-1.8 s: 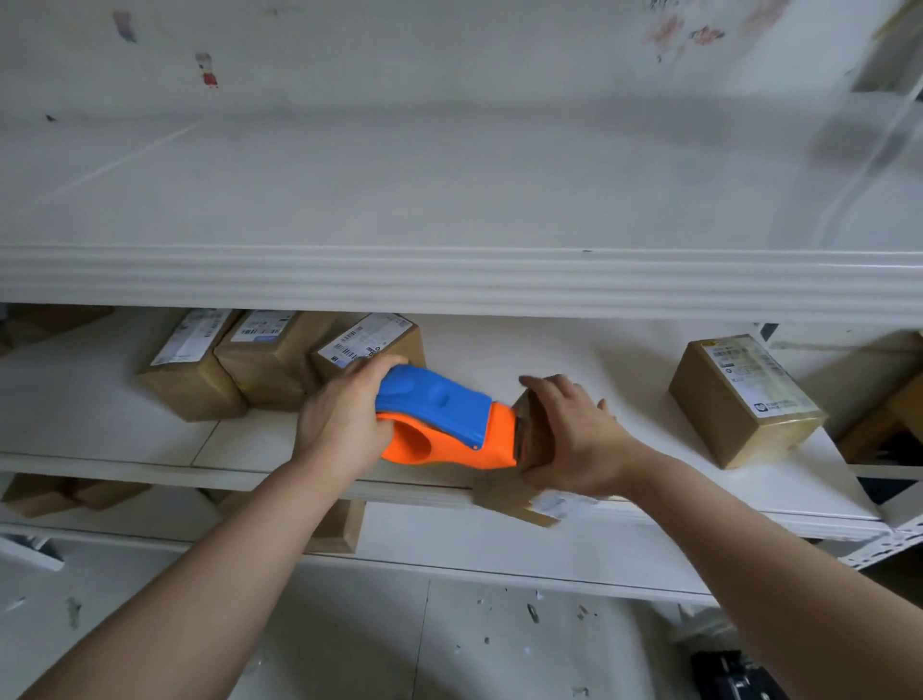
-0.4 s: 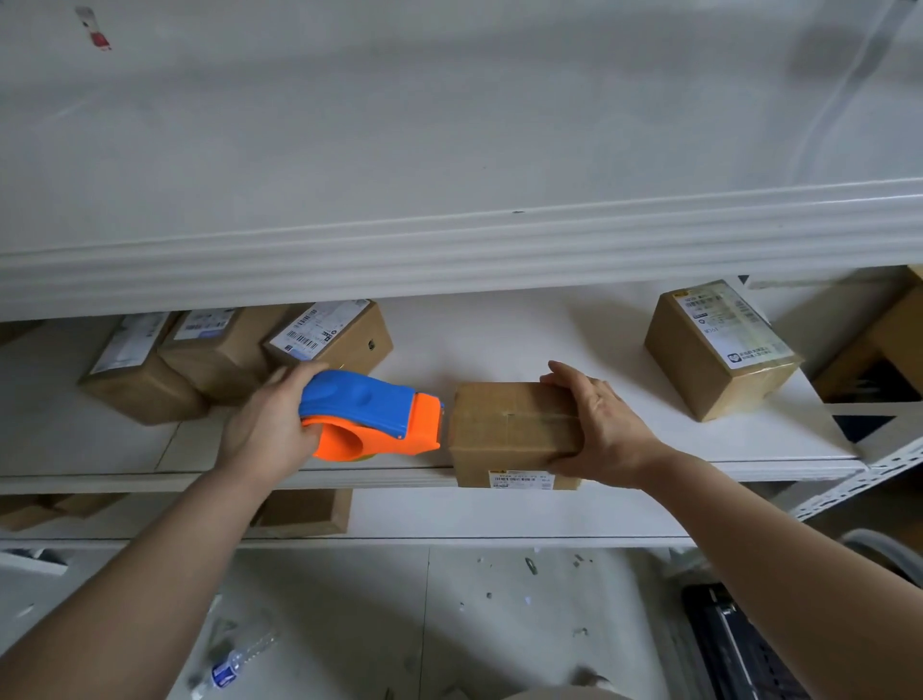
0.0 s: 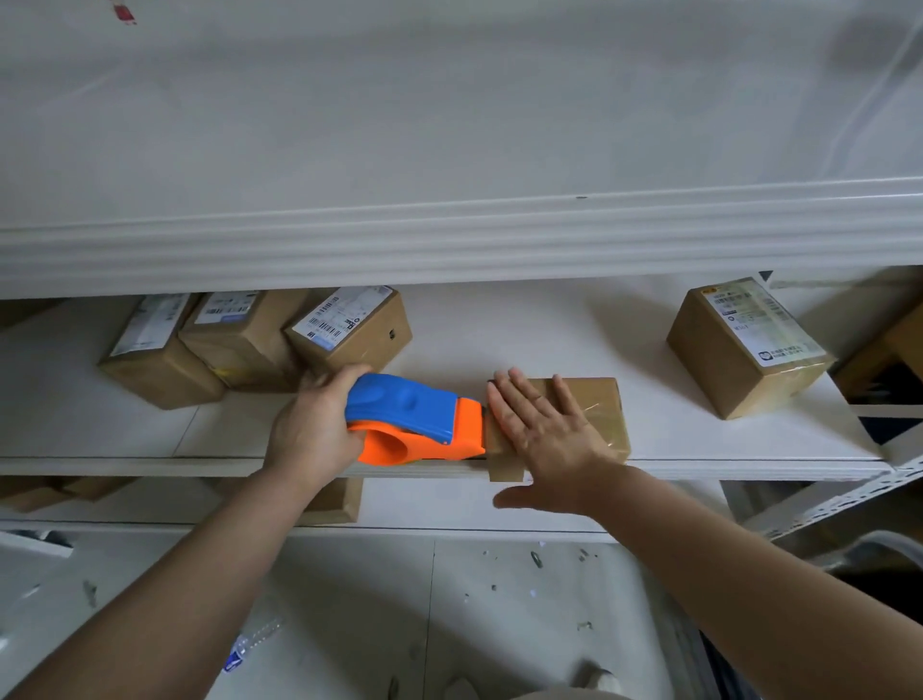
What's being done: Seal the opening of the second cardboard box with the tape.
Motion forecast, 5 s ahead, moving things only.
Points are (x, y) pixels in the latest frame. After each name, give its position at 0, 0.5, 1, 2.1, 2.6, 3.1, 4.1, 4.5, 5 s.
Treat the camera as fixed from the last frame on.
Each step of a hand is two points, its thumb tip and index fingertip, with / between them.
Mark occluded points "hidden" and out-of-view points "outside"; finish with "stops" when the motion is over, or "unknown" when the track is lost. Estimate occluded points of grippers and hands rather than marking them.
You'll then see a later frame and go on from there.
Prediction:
orange and blue tape dispenser: (411, 423) (414, 437) (376, 447) (446, 387) stops
cardboard box with small white and yellow label: (557, 426) (576, 427) (575, 427) (551, 427) (552, 420) (547, 424) (562, 417) (564, 419) (565, 388)
left hand: (356, 431)/(368, 367) (359, 444)/(389, 381) (319, 437)/(374, 392) (396, 416)/(447, 375) (451, 390)/(476, 378) (502, 407)/(501, 412) (556, 421)/(555, 438) (544, 420)/(547, 440) (551, 410)/(525, 368)
right hand: (487, 495)/(493, 384) (487, 469)/(482, 356) (488, 464)/(479, 351) (562, 462)/(561, 369) (551, 450)/(584, 365) (591, 406)/(573, 424) (618, 416)/(604, 378) (642, 423)/(627, 425) (630, 432)/(625, 396)

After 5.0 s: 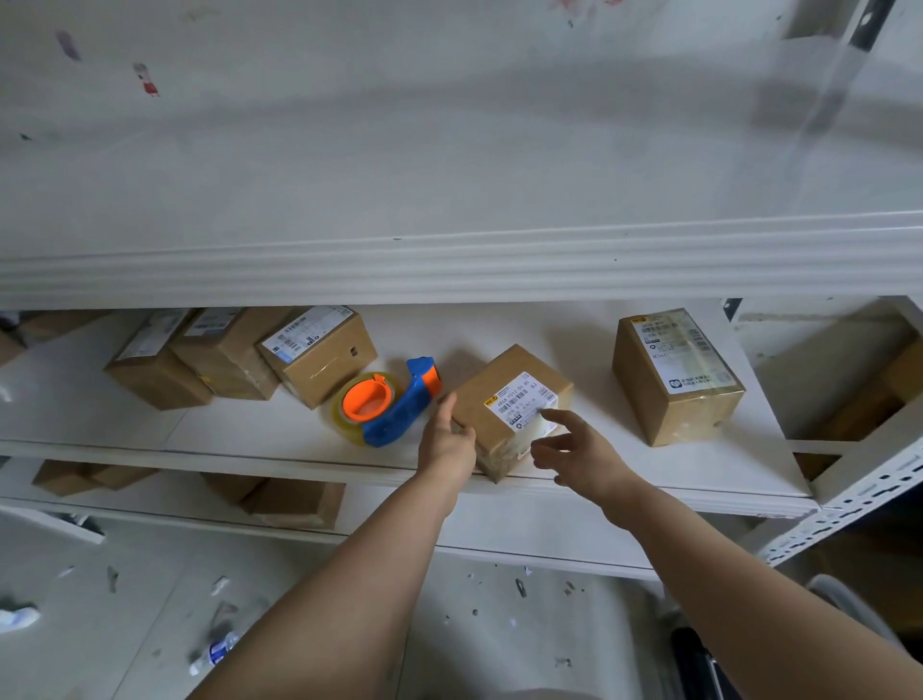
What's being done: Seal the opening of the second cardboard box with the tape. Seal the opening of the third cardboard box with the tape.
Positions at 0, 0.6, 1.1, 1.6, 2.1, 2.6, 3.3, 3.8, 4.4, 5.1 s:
orange and blue tape dispenser: (384, 403) (384, 403) (387, 398) (359, 417) (247, 433) (238, 411) (231, 415) stops
cardboard box with small white and yellow label: (509, 408) (560, 375) (574, 383) stops
cardboard box with white label and small hole: (317, 352) (317, 352) (317, 352) (317, 352) (317, 349) (346, 357) (332, 381) (366, 412) stops
left hand: (468, 426)/(451, 386) (464, 435)/(486, 421) (383, 421)/(377, 407) (334, 443)/(348, 421) (203, 454)/(230, 421) (196, 438)/(214, 408) (280, 379)/(274, 386) (291, 388)/(291, 396) (323, 405)/(301, 383) (302, 397)/(295, 387)
right hand: (533, 449)/(540, 417) (540, 428)/(546, 384) (456, 404)/(439, 383) (393, 401)/(376, 381) (290, 365)/(280, 336) (312, 374)/(303, 346) (337, 415)/(346, 367) (393, 407)/(377, 376) (370, 409)/(403, 401) (380, 403)/(402, 399)

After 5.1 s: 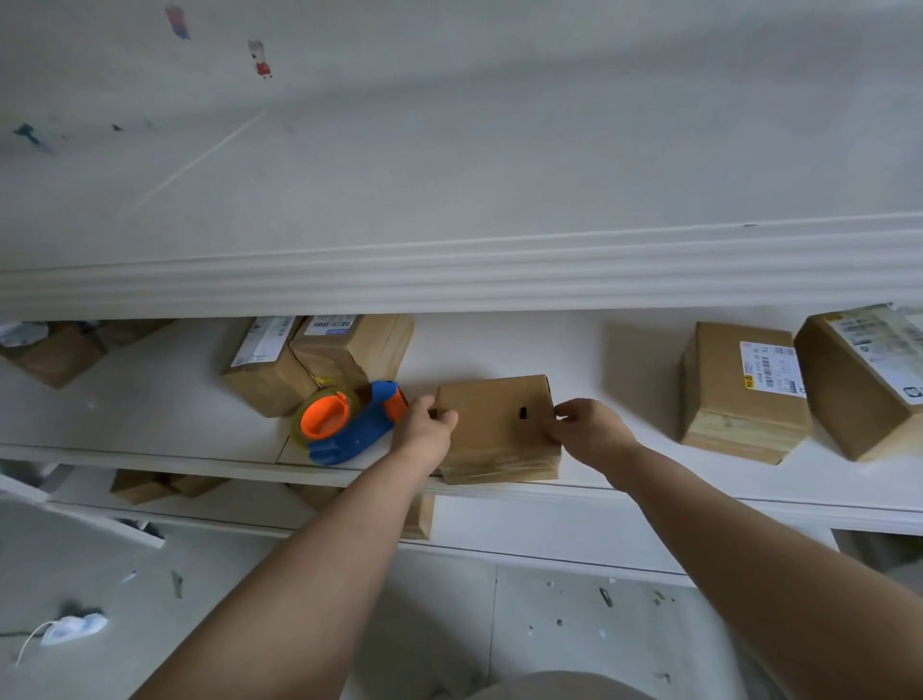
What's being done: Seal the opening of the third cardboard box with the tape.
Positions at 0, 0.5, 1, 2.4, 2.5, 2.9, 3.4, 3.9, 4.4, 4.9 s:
orange and blue tape dispenser: (345, 423) (360, 413) (366, 431) (414, 420) (418, 417) (437, 412) (408, 398) (416, 396) (420, 404) (422, 406)
left hand: (448, 407)/(430, 395) (355, 439)/(341, 408) (341, 473)/(338, 434) (353, 446)/(391, 392) (356, 441)/(395, 388) (384, 443)/(427, 365) (361, 413)/(411, 349) (372, 404)/(423, 345) (380, 412)/(429, 356) (377, 412)/(426, 358)
right hand: (543, 413)/(555, 408) (474, 417)/(457, 408) (457, 421)/(444, 416) (471, 418)/(472, 435) (477, 415)/(480, 431) (533, 403)/(535, 408) (594, 396)/(590, 401) (595, 398)/(592, 404) (569, 420)/(565, 432) (583, 427)/(581, 397)

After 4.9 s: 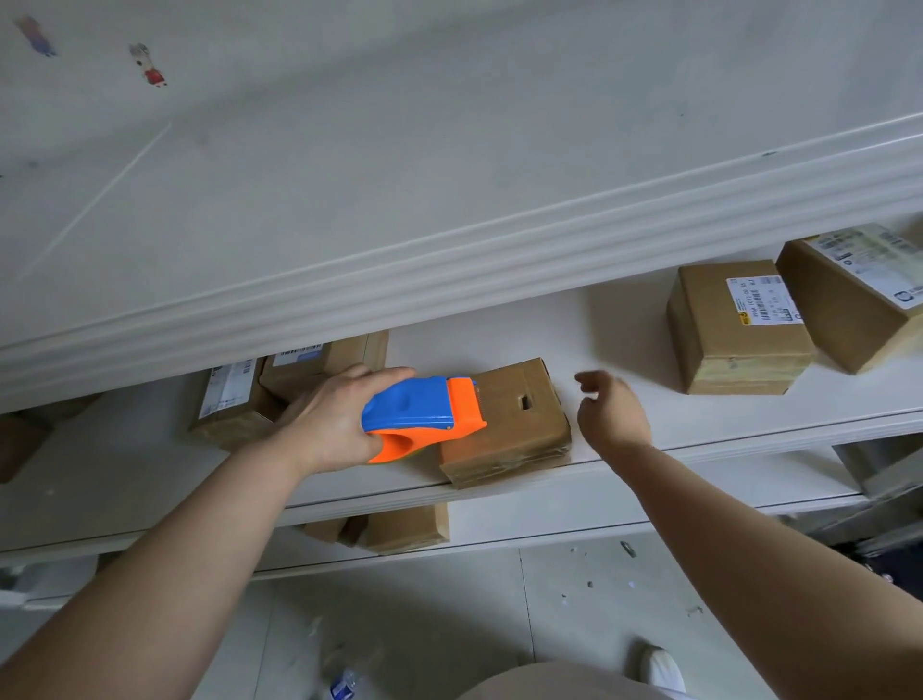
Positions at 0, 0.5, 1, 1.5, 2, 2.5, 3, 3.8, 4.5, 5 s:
orange and blue tape dispenser: (418, 416) (415, 422) (337, 449) (380, 467) (374, 471) (430, 450) (420, 450) (425, 466) (435, 425) (484, 434)
cardboard box with white label and small hole: (505, 421) (507, 432) (526, 436) (522, 431) (526, 431) (539, 444) (530, 451) (532, 443) (515, 436) (548, 457)
left hand: (374, 436)/(414, 365) (364, 446)/(405, 373) (288, 474)/(330, 407) (342, 487)/(375, 419) (332, 490)/(368, 425) (382, 477)/(416, 388) (361, 480)/(406, 390) (372, 493)/(413, 416) (379, 452)/(411, 370) (413, 436)/(475, 364)
right hand: (589, 400)/(579, 370) (498, 466)/(470, 357) (524, 478)/(490, 361) (498, 509)/(464, 386) (475, 491)/(429, 381) (550, 508)/(541, 366) (540, 487)/(508, 359) (543, 493)/(516, 361) (539, 482)/(522, 338) (567, 496)/(550, 363)

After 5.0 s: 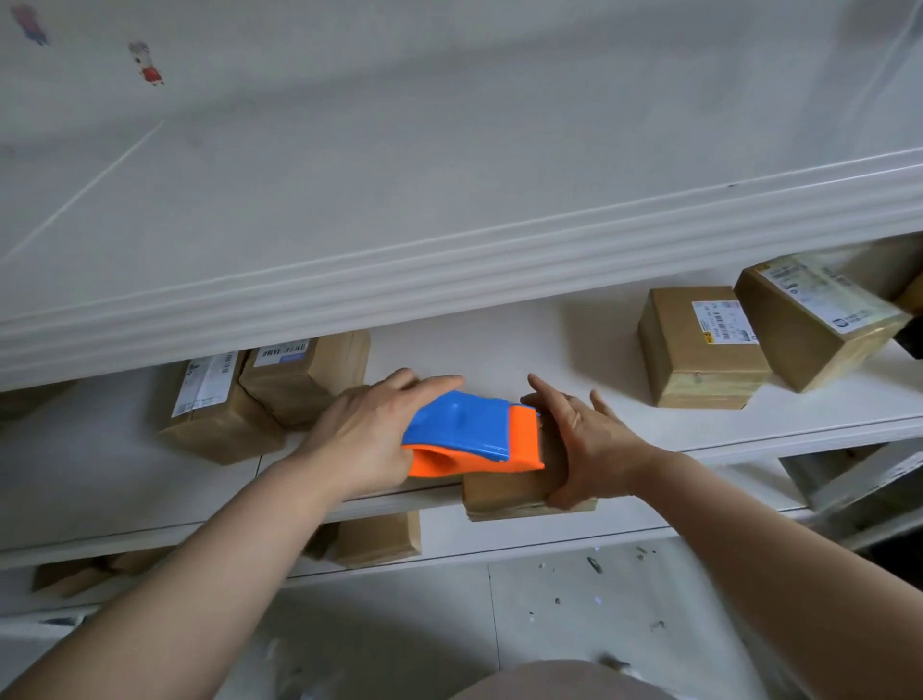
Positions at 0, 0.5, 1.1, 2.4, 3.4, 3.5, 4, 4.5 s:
orange and blue tape dispenser: (469, 434) (337, 463) (397, 472) (377, 443) (398, 438) (400, 419) (484, 411) (392, 411)
cardboard box with white label and small hole: (526, 462) (522, 460) (522, 457) (554, 441) (514, 432) (506, 424) (542, 436) (528, 431)
left hand: (399, 436)/(463, 367) (271, 489)/(333, 412) (347, 483)/(388, 418) (320, 462)/(370, 393) (340, 459)/(378, 391) (342, 443)/(379, 373) (419, 420)/(466, 353) (329, 422)/(385, 359)
right hand: (545, 499)/(532, 370) (544, 501)/(529, 373) (474, 541)/(462, 408) (541, 488)/(535, 342) (519, 467)/(500, 331) (535, 467)/(523, 326) (569, 481)/(573, 352) (550, 473)/(541, 356)

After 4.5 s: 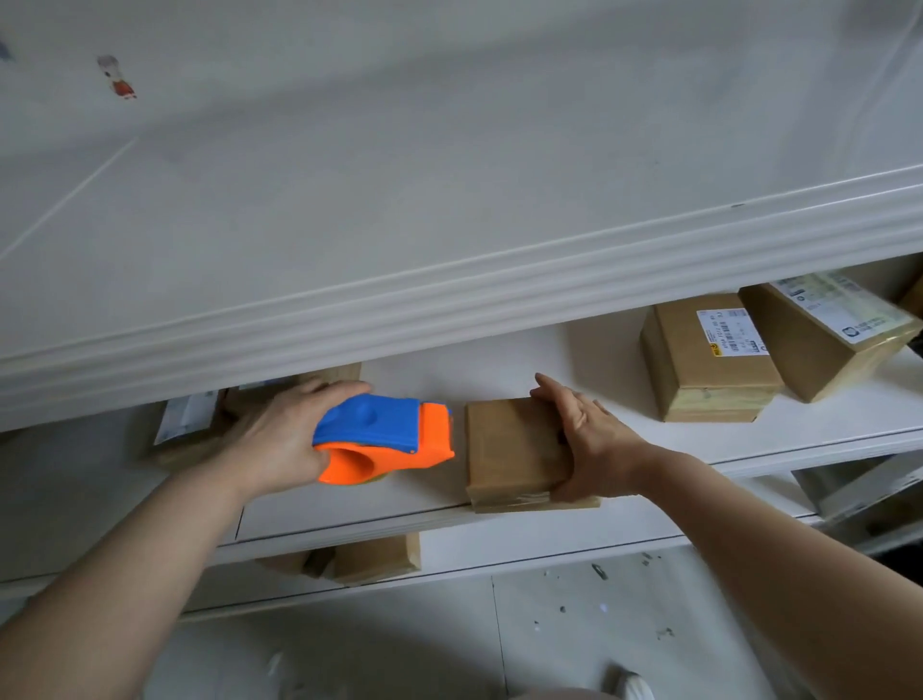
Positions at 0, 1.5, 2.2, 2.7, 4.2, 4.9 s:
orange and blue tape dispenser: (381, 436) (452, 446) (396, 438) (441, 451) (405, 454) (432, 437)
cardboard box with white label and small hole: (525, 453) (541, 452) (563, 446) (556, 446) (557, 454) (548, 455)
left hand: (315, 450)/(373, 381) (379, 466)/(421, 382) (334, 459)/(377, 384) (379, 463)/(425, 396) (364, 464)/(386, 392) (399, 468)/(439, 409)
right hand: (548, 497)/(537, 373) (540, 515)/(545, 362) (566, 491)/(551, 349) (553, 495)/(523, 348) (552, 497)/(514, 380) (539, 497)/(525, 374)

